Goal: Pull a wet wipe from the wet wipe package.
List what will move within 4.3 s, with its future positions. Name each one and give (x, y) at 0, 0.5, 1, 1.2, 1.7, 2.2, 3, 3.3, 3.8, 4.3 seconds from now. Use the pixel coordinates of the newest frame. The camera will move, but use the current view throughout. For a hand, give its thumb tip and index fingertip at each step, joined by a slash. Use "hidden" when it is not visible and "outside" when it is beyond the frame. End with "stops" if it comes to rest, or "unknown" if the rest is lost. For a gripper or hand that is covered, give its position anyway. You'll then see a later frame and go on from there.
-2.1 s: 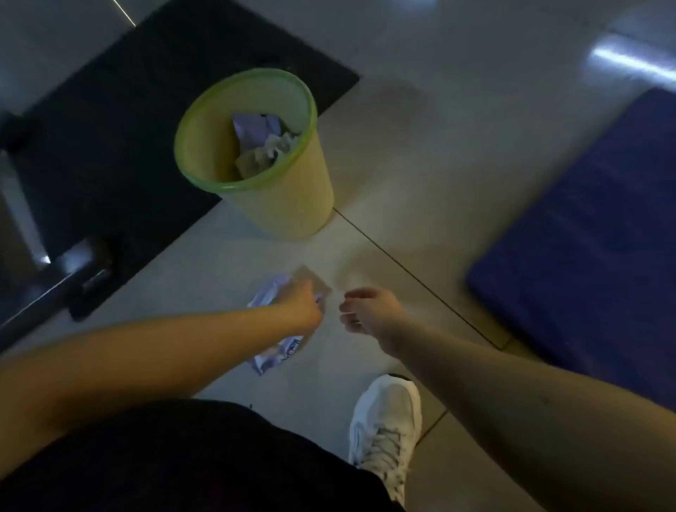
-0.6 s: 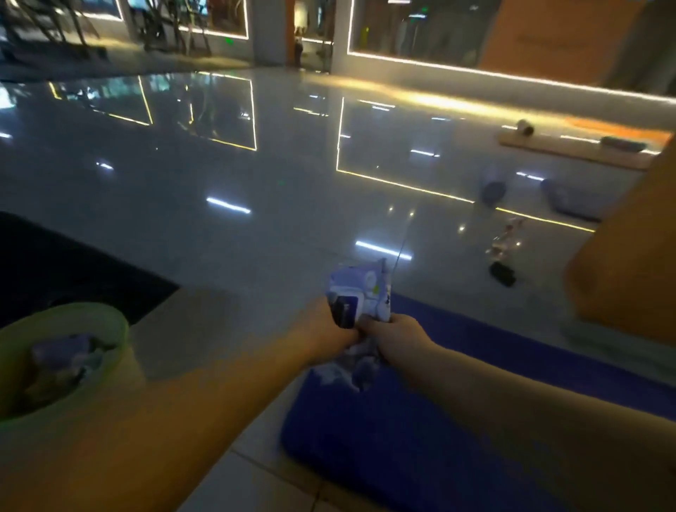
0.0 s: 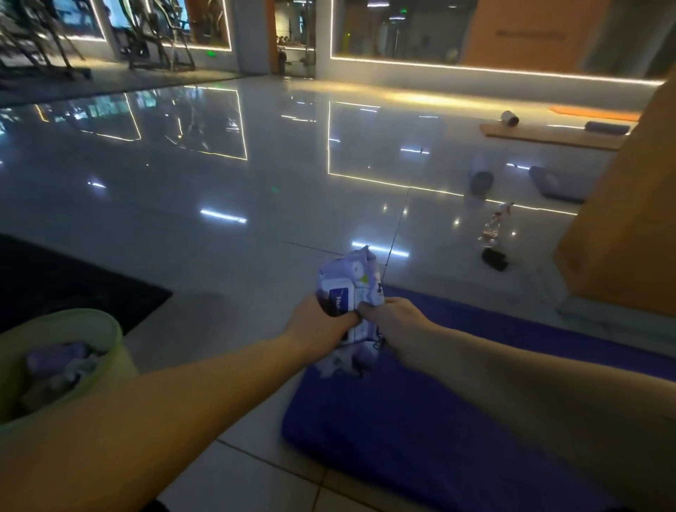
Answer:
purple wet wipe package: (351, 308) (337, 314) (358, 334) (351, 318) (338, 316) (361, 301) (348, 303) (345, 302) (356, 317) (360, 324)
left hand: (359, 313)/(353, 318) (348, 335)/(323, 287) (349, 341)/(349, 292) (355, 314)/(328, 303) (349, 309)/(338, 306) (333, 306)/(331, 316) (331, 300)/(325, 286) (332, 300)/(332, 288) (346, 308)/(347, 300) (354, 311)/(358, 308)
right hand: (357, 307)/(352, 312) (390, 282)/(381, 285) (374, 322)/(375, 318) (375, 316)/(376, 313) (360, 323)/(363, 316) (385, 312)/(384, 305) (364, 312)/(362, 308) (355, 309)/(364, 322) (370, 316)/(373, 325) (371, 326)/(373, 331)

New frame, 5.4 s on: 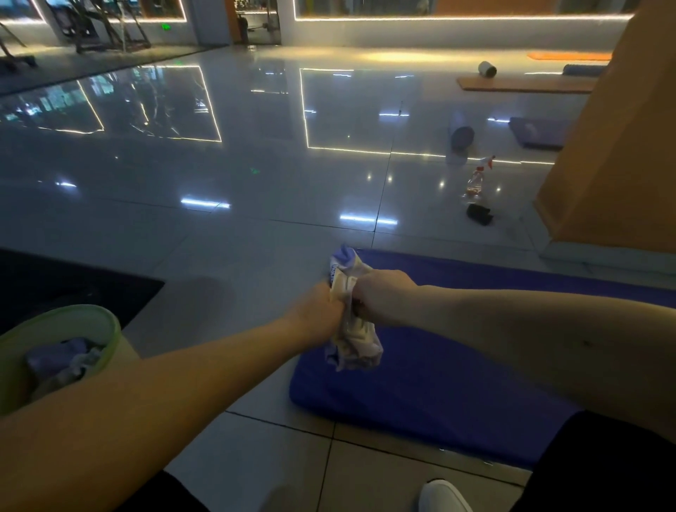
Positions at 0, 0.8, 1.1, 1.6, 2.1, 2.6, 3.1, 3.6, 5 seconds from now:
purple wet wipe package: (351, 308) (341, 290) (341, 285) (347, 278) (335, 273) (339, 271) (328, 269) (335, 269) (316, 280)
left hand: (345, 290)/(353, 295) (339, 278)/(344, 277) (340, 278)/(348, 279) (352, 275)/(360, 270) (331, 270)/(336, 263) (332, 266)/(326, 267) (315, 262)/(308, 259) (322, 263)/(312, 262) (310, 265)/(295, 269)
right hand: (358, 302)/(367, 304) (355, 280)/(357, 290) (348, 269)/(367, 297) (359, 272)/(367, 287) (353, 264)/(349, 277) (367, 259)/(361, 263) (356, 261)/(348, 266) (360, 246)/(355, 260) (356, 255)/(357, 263)

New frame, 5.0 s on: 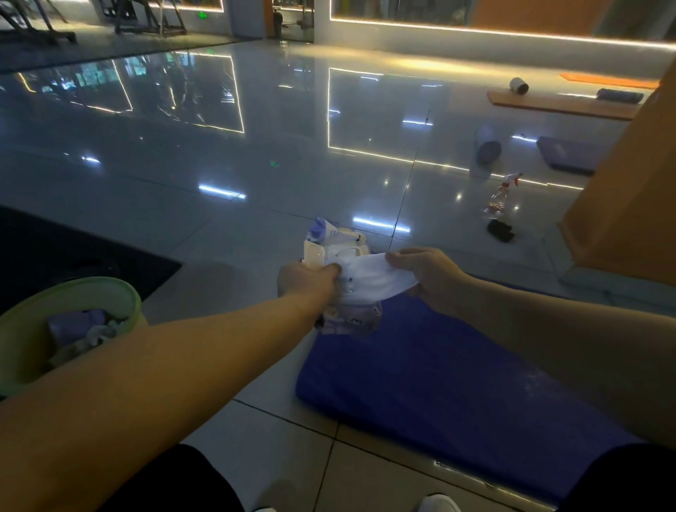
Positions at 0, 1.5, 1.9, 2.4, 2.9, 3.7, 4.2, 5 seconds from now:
purple wet wipe package: (342, 278) (351, 286) (356, 290) (368, 295) (365, 292) (364, 291) (383, 308) (387, 305)
white wet wipe: (375, 278) (379, 270) (376, 270) (393, 254) (381, 281) (430, 261) (402, 273) (401, 282)
left hand: (339, 262)/(322, 264) (339, 265)/(323, 268) (342, 270)/(334, 276) (352, 269)/(351, 283) (349, 261)/(355, 272) (362, 280)/(341, 277) (380, 294)/(361, 290) (374, 275)/(376, 288)
right hand: (385, 257)/(385, 266) (382, 287)/(382, 270) (370, 284)/(387, 279) (397, 264)/(401, 262) (375, 290)/(388, 298) (409, 279)/(413, 273) (396, 283)/(410, 286) (392, 292)/(407, 286)

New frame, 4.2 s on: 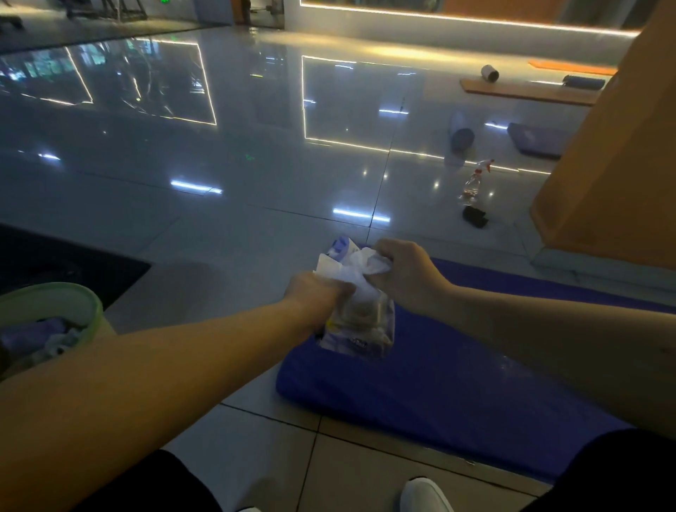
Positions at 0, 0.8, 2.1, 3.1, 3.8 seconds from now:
purple wet wipe package: (356, 300) (360, 297) (376, 279) (353, 259) (358, 270)
white wet wipe: (373, 263) (374, 273) (396, 262) (411, 251) (407, 253)
left hand: (352, 286)/(334, 283) (345, 267)/(348, 280) (365, 311)/(358, 300) (345, 289)/(341, 277) (308, 271)/(329, 269)
right hand: (368, 274)/(382, 276) (365, 283)/(380, 276) (386, 274)/(402, 279) (385, 259)/(392, 255) (378, 267)/(392, 258)

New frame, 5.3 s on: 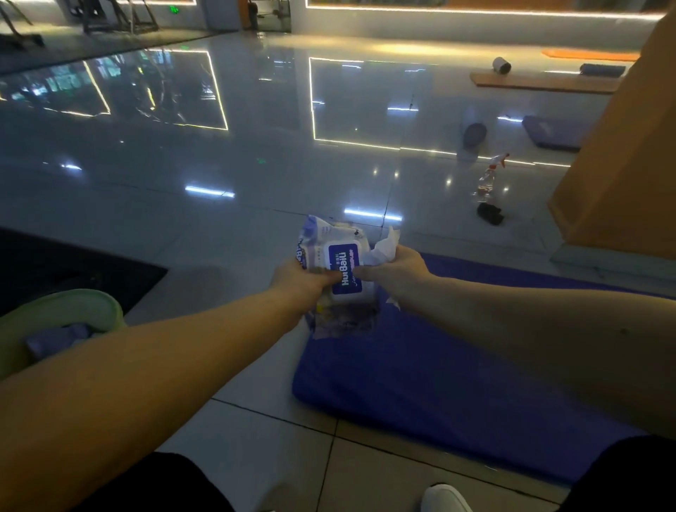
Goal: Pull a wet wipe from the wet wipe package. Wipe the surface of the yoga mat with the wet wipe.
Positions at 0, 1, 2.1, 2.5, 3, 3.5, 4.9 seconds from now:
purple wet wipe package: (341, 274) (149, 470) hidden hidden hidden hidden (167, 452)
white wet wipe: (384, 250) (208, 423) (395, 273) (388, 287) (417, 321) (396, 301) (423, 315)
left hand: (341, 275)/(329, 263) (154, 469)/(130, 477) (376, 264)/(375, 265) (383, 257)/(373, 271) (421, 294)/(411, 292) (390, 257)/(392, 265) (399, 304)/(395, 292)
right hand: (352, 271)/(369, 256) (206, 413)/(206, 420) (414, 255)/(410, 261) (411, 264)/(405, 271) (417, 269)/(417, 277) (427, 328)/(418, 336) (450, 287)/(448, 283)

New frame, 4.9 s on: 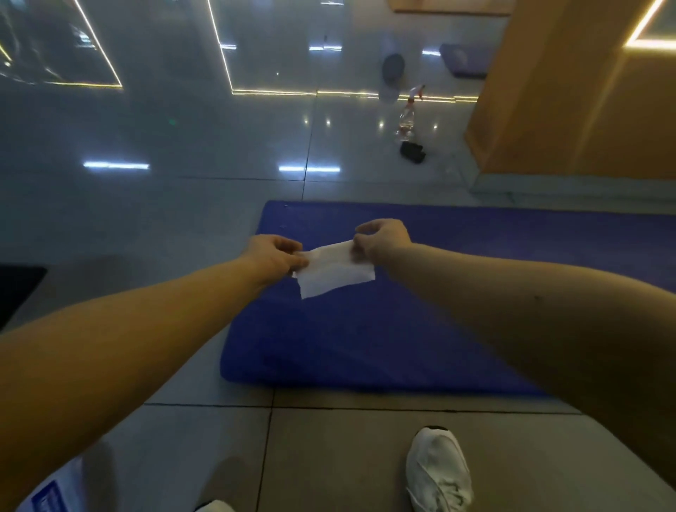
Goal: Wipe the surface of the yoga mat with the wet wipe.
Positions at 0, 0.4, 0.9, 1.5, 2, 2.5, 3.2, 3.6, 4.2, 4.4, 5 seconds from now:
white wet wipe: (334, 270) (320, 252) (318, 227) (318, 203) (314, 259) (305, 297) (299, 298) (258, 337) (233, 346) (241, 348) (241, 308)
left hand: (305, 264)/(300, 252) (294, 251)/(290, 248) (286, 207)/(281, 217) (291, 203)/(272, 199) (312, 261)/(305, 247) (283, 340)/(273, 314) (244, 354)/(234, 346) (237, 368)/(229, 349) (228, 367)/(222, 368) (226, 368)/(226, 367) (234, 365)/(224, 365)
right hand: (357, 236)/(357, 232) (338, 216)/(336, 219) (330, 217)/(346, 213) (324, 196)/(333, 196) (306, 256)/(309, 264) (307, 307)/(309, 283) (283, 327)/(284, 301) (267, 365)/(252, 337) (247, 369)/(229, 348) (252, 388)/(228, 364) (252, 333)/(237, 307)

